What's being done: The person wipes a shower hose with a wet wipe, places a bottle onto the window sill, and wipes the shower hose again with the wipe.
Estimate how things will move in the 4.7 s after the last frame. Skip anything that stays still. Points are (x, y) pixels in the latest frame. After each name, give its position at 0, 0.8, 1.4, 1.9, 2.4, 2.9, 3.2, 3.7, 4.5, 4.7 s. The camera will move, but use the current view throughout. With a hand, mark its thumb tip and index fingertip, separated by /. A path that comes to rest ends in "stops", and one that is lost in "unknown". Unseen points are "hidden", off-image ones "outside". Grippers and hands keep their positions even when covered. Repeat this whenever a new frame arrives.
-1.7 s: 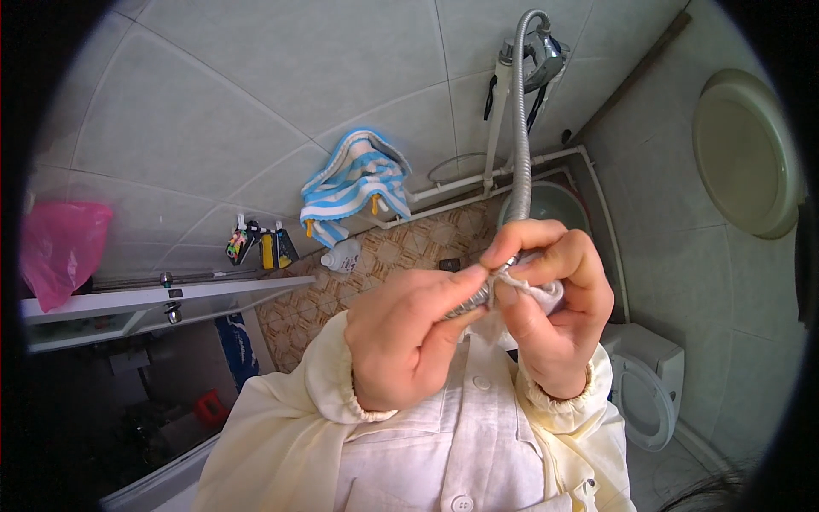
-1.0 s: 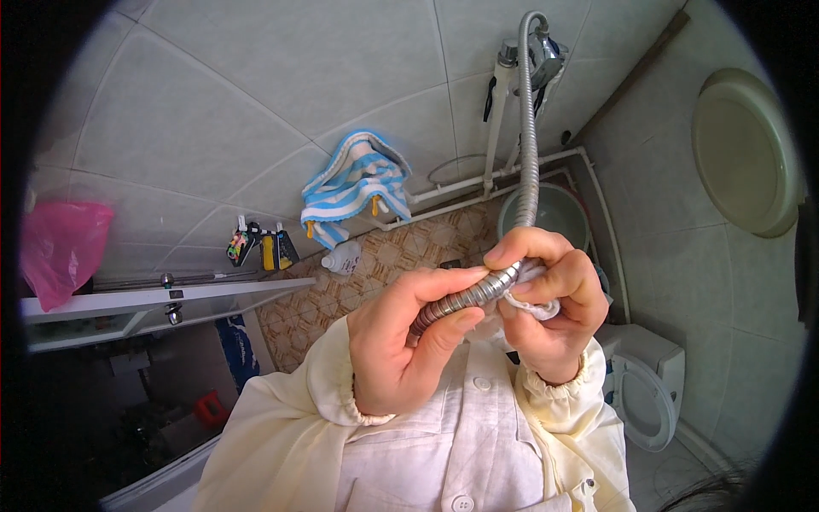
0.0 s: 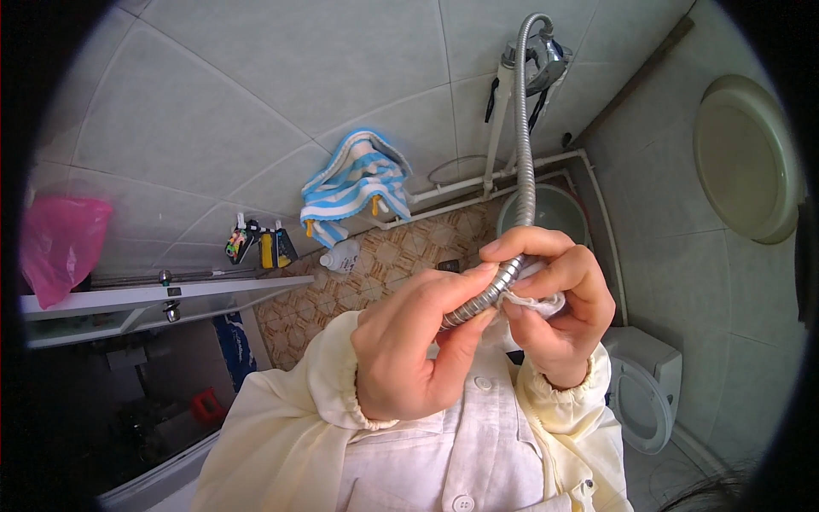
metal shower hose: (505, 274) (503, 268) (505, 257) (505, 275) (505, 281) (501, 280) (503, 275) (513, 276) (506, 282) (507, 285)
white wet wipe: (536, 302) (534, 296) (532, 287) (533, 311) (532, 307) (526, 313) (534, 304) (532, 308) (536, 314) (536, 319)
left hand: (476, 306)/(484, 268) (469, 302)/(478, 264) (471, 304)/(482, 268) (476, 315)/(473, 273) (478, 323)/(472, 279) (474, 324)/(468, 281) (486, 320)/(479, 273) (482, 332)/(490, 273) (469, 322)/(487, 276) (470, 326)/(485, 283)
right hand: (500, 308)/(520, 290) (495, 294)/(513, 283) (494, 288)/(513, 276) (489, 308)/(514, 294) (507, 312)/(526, 293) (491, 311)/(510, 300) (502, 307)/(520, 292) (517, 314)/(530, 293) (495, 312)/(519, 301) (498, 312)/(521, 306)

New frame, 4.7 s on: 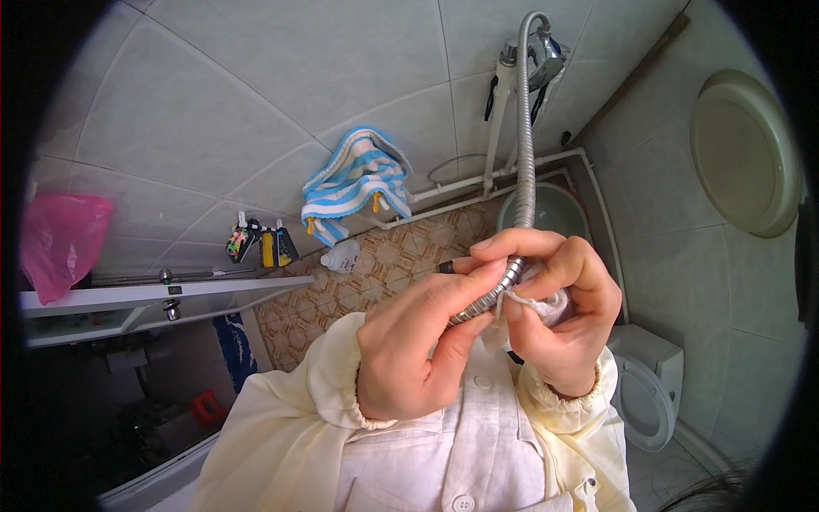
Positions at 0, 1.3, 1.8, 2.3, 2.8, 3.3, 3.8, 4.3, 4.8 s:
metal shower hose: (509, 273) (493, 247) (498, 246) (501, 232) (490, 248) (493, 266) (494, 274) (495, 263) (500, 230)
white wet wipe: (540, 306) (552, 288) (526, 281) (533, 263) (517, 278) (522, 294) (523, 301) (524, 289) (520, 258)
left hand: (472, 316)/(488, 270) (469, 298)/(445, 257) (468, 307)/(434, 272) (474, 289)/(476, 218) (468, 293)/(478, 234) (471, 313)/(479, 260) (471, 315)/(472, 266) (470, 304)/(472, 254) (464, 278)/(472, 229)
right hand: (501, 300)/(524, 293) (571, 262)/(570, 244) (496, 288)/(502, 261) (529, 260)/(551, 231) (490, 282)/(498, 261) (486, 290)/(497, 277) (489, 306)/(502, 290) (492, 286)/(504, 277) (499, 261)/(515, 248)

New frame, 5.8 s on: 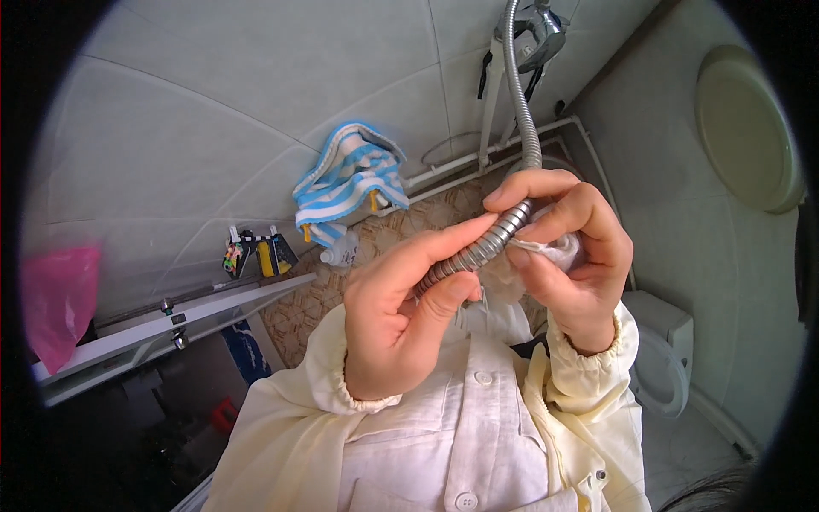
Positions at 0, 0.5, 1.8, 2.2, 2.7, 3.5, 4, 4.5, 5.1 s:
metal shower hose: (504, 228) (441, 225) (339, 231) (334, 253) (378, 122) (506, 71) (523, 70) (497, 88) (509, 108)
white wet wipe: (544, 251) (471, 253) hidden hidden (315, 232) (453, 134) (486, 159) (465, 193) (491, 203)
amber pump bottle: hidden hidden (487, 261) (484, 262) (531, 266) hidden hidden hidden hidden
left hand: (470, 276)/(474, 221) (405, 276)/(418, 227) (158, 232)/(184, 231) (147, 244)/(158, 267) (253, 222)/(262, 214) (413, 156)/(405, 143) (457, 193)/(445, 189) (439, 234)/(396, 217) (470, 250)/(424, 230)
right hand: (511, 255)/(525, 235) (461, 254)/(470, 238) (474, 281)/(481, 274) (474, 274)/(479, 272) (538, 281)/(545, 275) unknown

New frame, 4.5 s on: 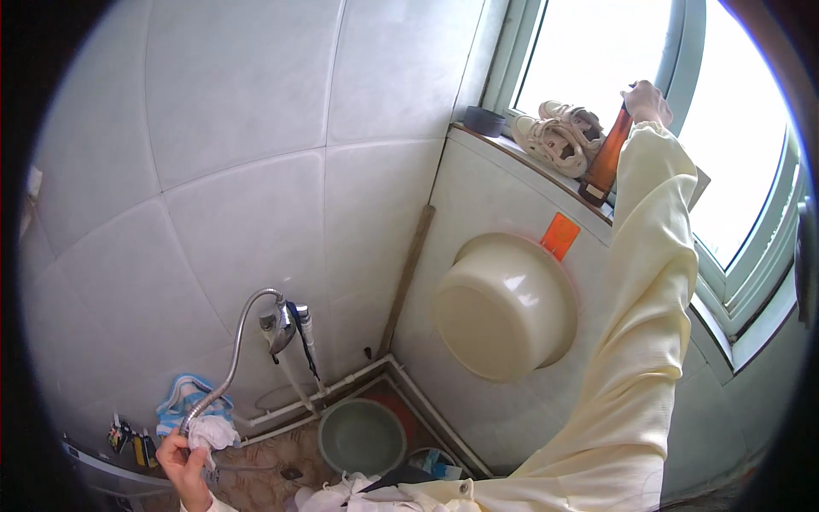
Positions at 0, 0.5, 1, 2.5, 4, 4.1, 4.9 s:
metal shower hose: (228, 379) (227, 392) (228, 396) (166, 444) (189, 439) stops
white wet wipe: (211, 434) (219, 440) (235, 434) (172, 439) (201, 431) stops
left hand: (196, 449)/(180, 438) (206, 459)/(187, 446) (230, 452)/(214, 456) (175, 453)/(161, 430) (193, 449)/(187, 431) (192, 447)/(186, 429) (200, 440)/(186, 426)
right hand: (624, 91)/(635, 88) (620, 113)/(652, 94) unknown

